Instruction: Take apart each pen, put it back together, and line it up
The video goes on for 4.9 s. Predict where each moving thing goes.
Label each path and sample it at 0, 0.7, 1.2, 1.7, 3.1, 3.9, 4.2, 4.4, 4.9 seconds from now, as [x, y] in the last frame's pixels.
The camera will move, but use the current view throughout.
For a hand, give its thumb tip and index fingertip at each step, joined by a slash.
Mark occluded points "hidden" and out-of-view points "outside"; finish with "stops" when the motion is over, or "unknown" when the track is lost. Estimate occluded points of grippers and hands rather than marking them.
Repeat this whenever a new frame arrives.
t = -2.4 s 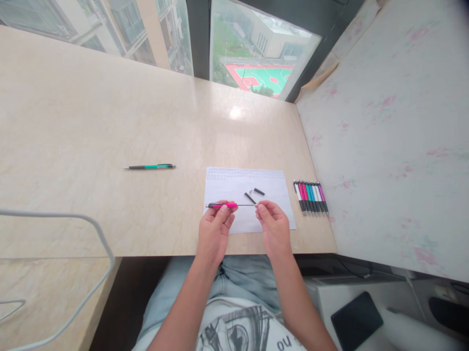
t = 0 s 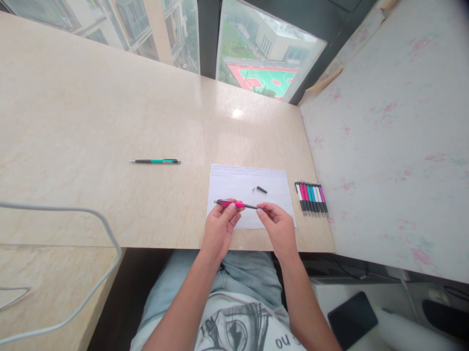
thin black pen tube: [251, 207] [255, 210] [251, 207] [251, 208] [251, 209] [244, 201] hidden hidden hidden
black pen grip sleeve: [262, 190] [262, 190] [262, 190] [262, 190] [262, 190] [263, 201] [252, 204] [250, 203] [242, 198]
left hand: [236, 204]/[234, 202] [238, 206]/[237, 203] [238, 205]/[237, 203] [237, 204]/[236, 201] [236, 204]/[234, 201] [227, 200]/[226, 197] [234, 201]/[233, 199] [234, 202]/[233, 199] [226, 199]/[224, 196]
right hand: [258, 211]/[256, 207] [264, 204]/[258, 216] [257, 206]/[257, 211] [257, 206]/[255, 215] [260, 204]/[256, 218] [267, 205]/[264, 203] [257, 208]/[254, 206] [253, 208]/[251, 204] [257, 190]/[254, 189]

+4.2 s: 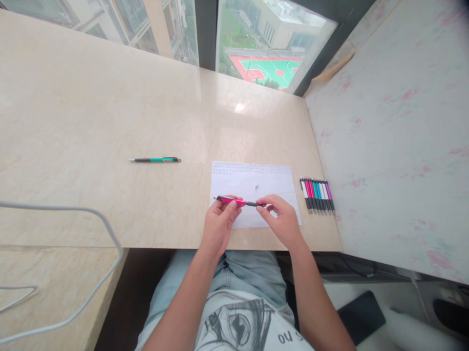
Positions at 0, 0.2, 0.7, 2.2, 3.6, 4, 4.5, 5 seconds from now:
pink pen: [235, 202] [236, 201] [229, 197] [235, 201] [272, 205] [277, 202] [281, 201] [281, 200]
black pen grip sleeve: [255, 204] [252, 203] [244, 197] [250, 202] [262, 220] [270, 215] [273, 213] [272, 211]
silver pen tip: [257, 187] [257, 187] [257, 187] [260, 203] [254, 227] [264, 224] [265, 222] [264, 219]
left hand: [236, 201]/[235, 199] [236, 202]/[235, 199] [228, 199]/[226, 195] [234, 201]/[233, 198] [227, 204]/[228, 198] [215, 202]/[219, 199] stops
right hand: [260, 207]/[257, 206] [256, 208]/[254, 203] [260, 188]/[256, 187] [261, 200]/[259, 204] [267, 208]/[289, 183] [279, 201]/[290, 185] [283, 200]/[295, 183] [282, 200]/[297, 183]

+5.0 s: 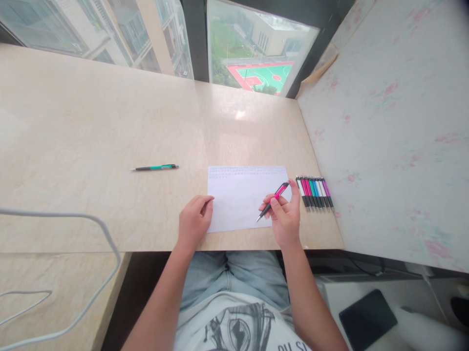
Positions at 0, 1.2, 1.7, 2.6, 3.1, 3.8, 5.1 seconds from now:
pink pen: [274, 199] [272, 195] [251, 182] [244, 178] [244, 178] [252, 184] [281, 196]
black pen grip sleeve: [265, 210] [268, 209] hidden hidden hidden [242, 193] hidden
silver pen tip: [259, 218] [265, 219] hidden hidden hidden [236, 198] hidden
right hand: [274, 198]/[289, 181] [268, 193]/[273, 184] [238, 170]/[234, 175] [232, 172]/[237, 182] [234, 172]/[238, 183] [240, 178]/[242, 174] [281, 200]/[280, 196]

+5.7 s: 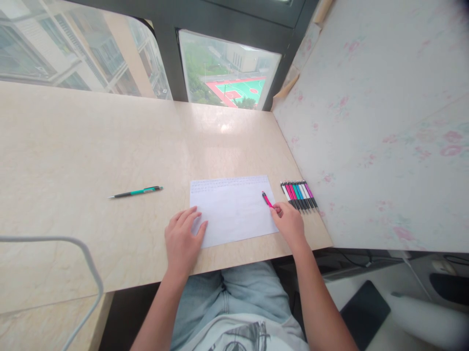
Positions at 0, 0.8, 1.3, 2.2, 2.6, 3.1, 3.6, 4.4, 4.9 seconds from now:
pink pen: [270, 204] [285, 197] stops
green pen: [137, 192] [137, 192] [137, 192] [137, 192] [137, 192] [157, 200] [210, 221] [217, 234] [221, 235]
left hand: [203, 222]/[202, 216] [203, 222]/[201, 216] [202, 222]/[201, 216] [202, 223]/[202, 217] [168, 216]/[168, 207] [159, 206]/[159, 199] [205, 218]/[202, 210] [228, 229]/[231, 231] [224, 226]/[229, 233]
right hand: [274, 210]/[273, 211] [285, 200]/[287, 201] [285, 201]/[286, 203] [261, 211]/[259, 212] [247, 224]/[242, 219] [248, 222]/[243, 215] [259, 221]/[254, 223] [242, 226]/[245, 246] [238, 238]/[243, 249]

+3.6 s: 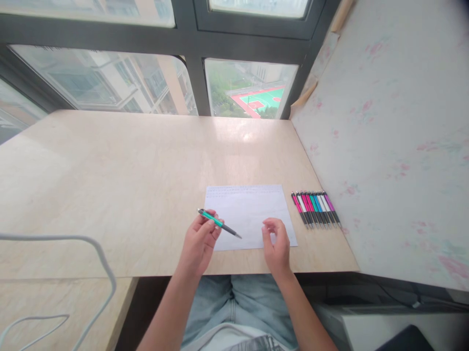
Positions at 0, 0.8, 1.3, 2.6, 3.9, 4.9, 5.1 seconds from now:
green pen: [219, 223] [224, 237] [227, 238] [217, 232] [216, 233] stops
left hand: [215, 220]/[213, 213] [235, 233]/[238, 235] [232, 229]/[237, 237] [235, 237]/[232, 231] [230, 232]/[228, 230] stops
right hand: [268, 229]/[263, 230] [250, 232]/[252, 252] [244, 243]/[249, 255] [243, 230]/[247, 251] [239, 232]/[242, 249] [239, 234]/[239, 240] [239, 236]/[239, 240]

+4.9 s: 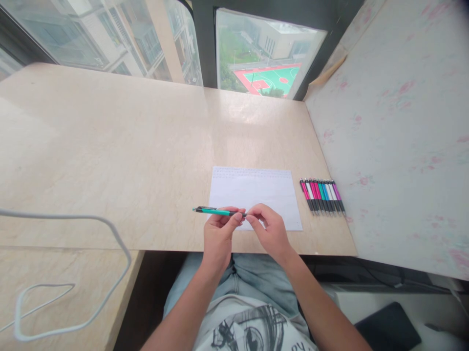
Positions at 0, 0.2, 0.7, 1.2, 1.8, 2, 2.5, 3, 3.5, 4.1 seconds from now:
green pen: [226, 213] [225, 214] [225, 213] [225, 214] [230, 212] [232, 212] [232, 212] stops
left hand: [242, 214]/[237, 211] [242, 215]/[237, 211] [242, 216]/[236, 212] [244, 216]/[237, 211] [234, 211]/[236, 210] [235, 212]/[238, 210] [230, 210]/[232, 209] [230, 209]/[228, 206] [233, 211]/[234, 208] [229, 208]/[230, 207]
right hand: [250, 216]/[249, 221] [249, 217]/[249, 221] [254, 213]/[252, 229] [253, 216]/[251, 223] [260, 209]/[259, 225] [258, 209]/[257, 224] [255, 214]/[254, 213] [255, 215]/[252, 214] [261, 209]/[259, 221] [260, 214]/[257, 211]

